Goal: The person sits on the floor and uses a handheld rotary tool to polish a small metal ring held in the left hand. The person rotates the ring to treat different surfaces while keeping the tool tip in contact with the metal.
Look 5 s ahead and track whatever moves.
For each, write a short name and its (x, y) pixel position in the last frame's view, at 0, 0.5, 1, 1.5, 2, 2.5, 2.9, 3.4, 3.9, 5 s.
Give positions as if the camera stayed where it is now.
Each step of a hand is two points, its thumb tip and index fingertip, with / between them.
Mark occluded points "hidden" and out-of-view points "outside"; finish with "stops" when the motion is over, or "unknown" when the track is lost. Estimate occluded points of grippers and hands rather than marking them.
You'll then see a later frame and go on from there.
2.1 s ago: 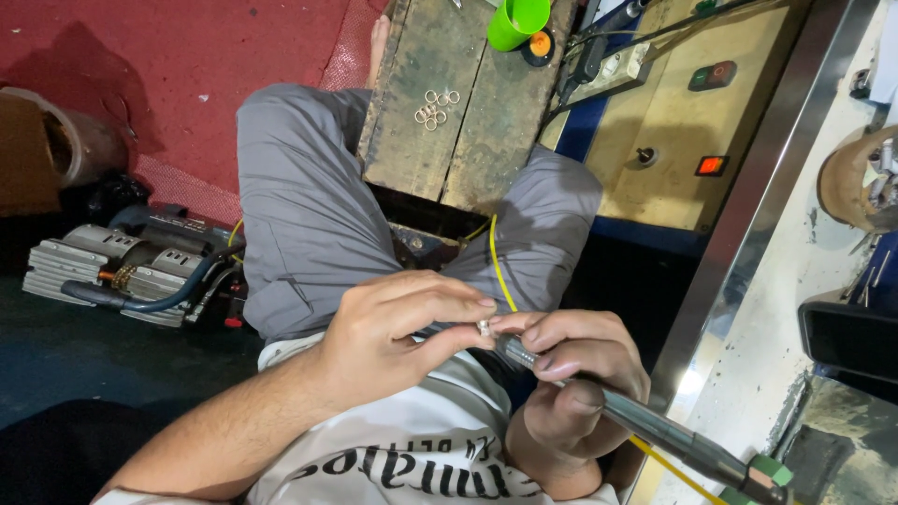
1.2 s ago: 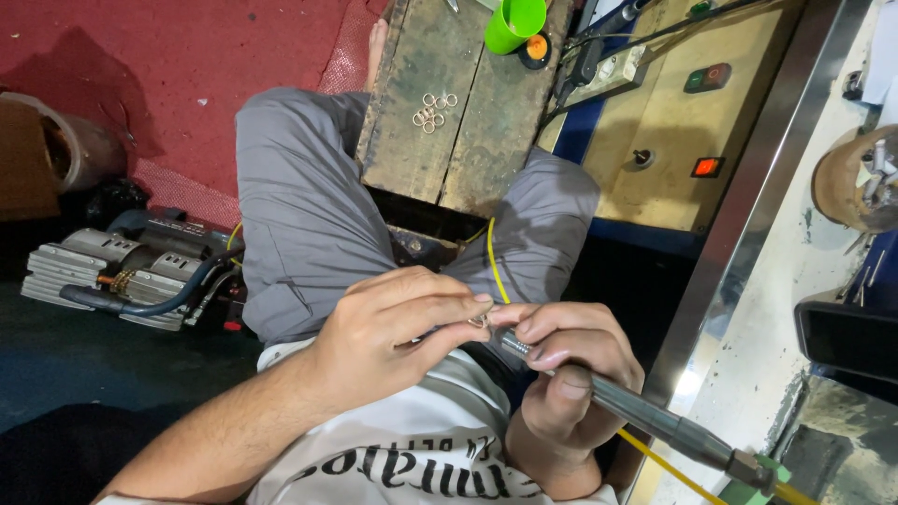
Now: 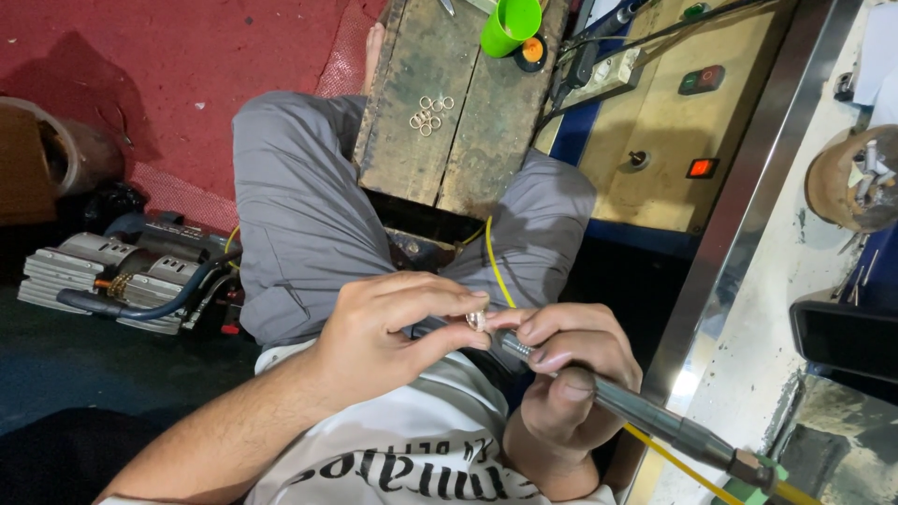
left hand: (489, 342)/(482, 309) (488, 346)/(478, 306) (488, 345)/(475, 309) (481, 337)/(485, 307) (479, 340)/(482, 311) (478, 347)/(467, 318) (474, 340)/(468, 315) (474, 342)/(468, 321) stops
right hand: (591, 382)/(541, 362) (589, 383)/(541, 359) (582, 376)/(536, 362) (589, 381)/(539, 365) (581, 386)/(537, 366) (589, 401)/(540, 370) (574, 399)/(532, 373) stops

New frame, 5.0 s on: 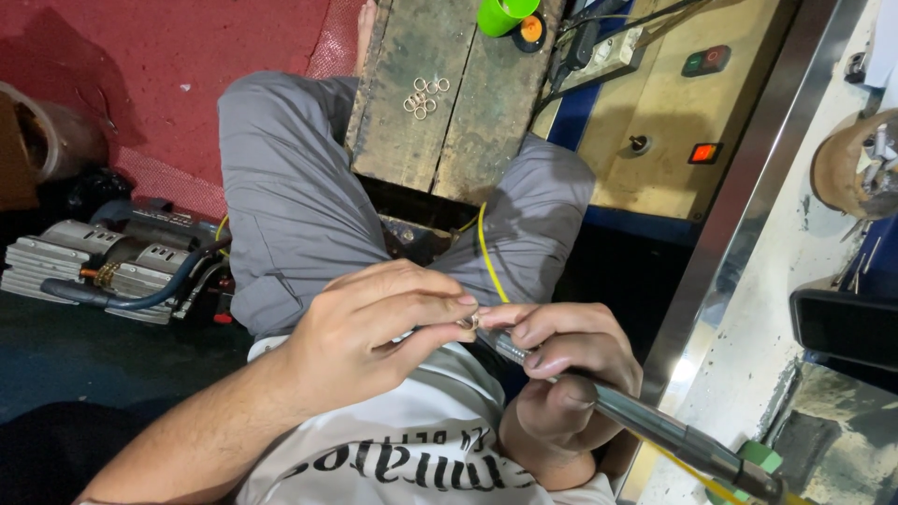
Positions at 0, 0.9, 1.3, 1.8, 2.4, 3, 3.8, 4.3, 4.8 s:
right hand: (584, 393)/(536, 366) (581, 394)/(531, 363) (587, 395)/(537, 363) (593, 396)/(537, 364) (589, 393)/(537, 363) (583, 398)/(532, 363) (581, 394)/(531, 363) (591, 381)/(536, 359) (595, 373)/(542, 358)

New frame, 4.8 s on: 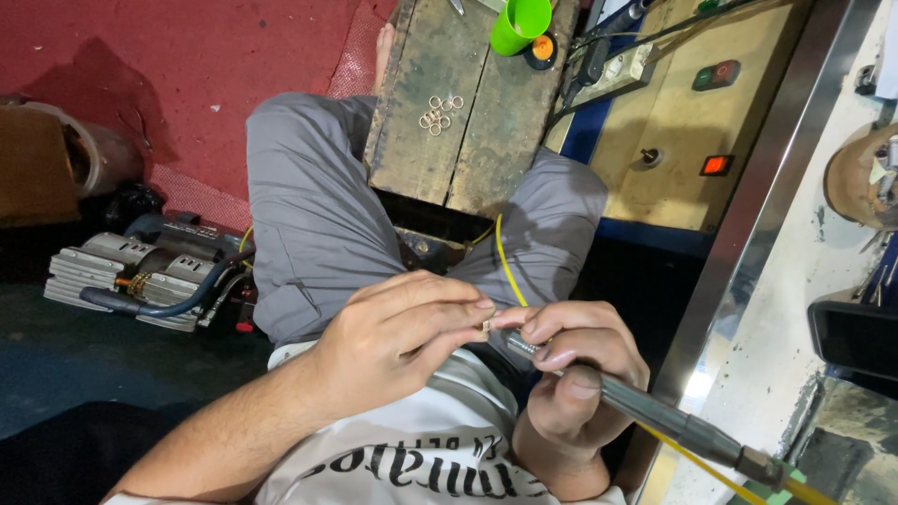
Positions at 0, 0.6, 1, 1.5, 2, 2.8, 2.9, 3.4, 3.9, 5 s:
right hand: (594, 375)/(546, 363) (591, 390)/(540, 361) (593, 387)/(545, 366) (591, 387)/(544, 370) (593, 381)/(542, 361) (593, 379)/(542, 357) (593, 383)/(540, 361) (596, 387)/(542, 361) (596, 392)/(543, 365) (595, 399)/(542, 371)

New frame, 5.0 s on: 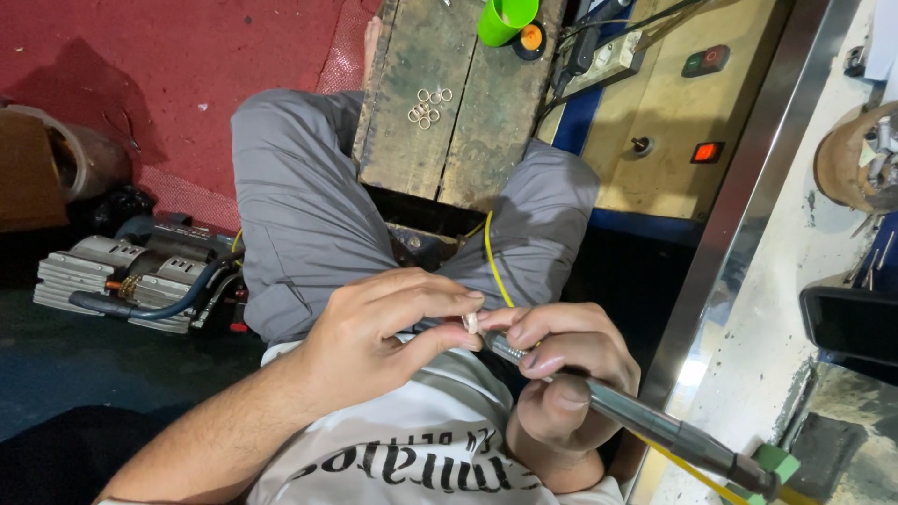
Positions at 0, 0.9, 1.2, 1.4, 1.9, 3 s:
left hand: (475, 342)/(475, 307) (477, 340)/(479, 302) (478, 343)/(476, 310) (478, 341)/(478, 310) (479, 343)/(468, 311) (470, 333)/(464, 322)
right hand: (581, 393)/(531, 365) (583, 376)/(533, 363) (583, 378)/(533, 361) (583, 388)/(534, 363) (602, 396)/(540, 364) (571, 399)/(525, 365)

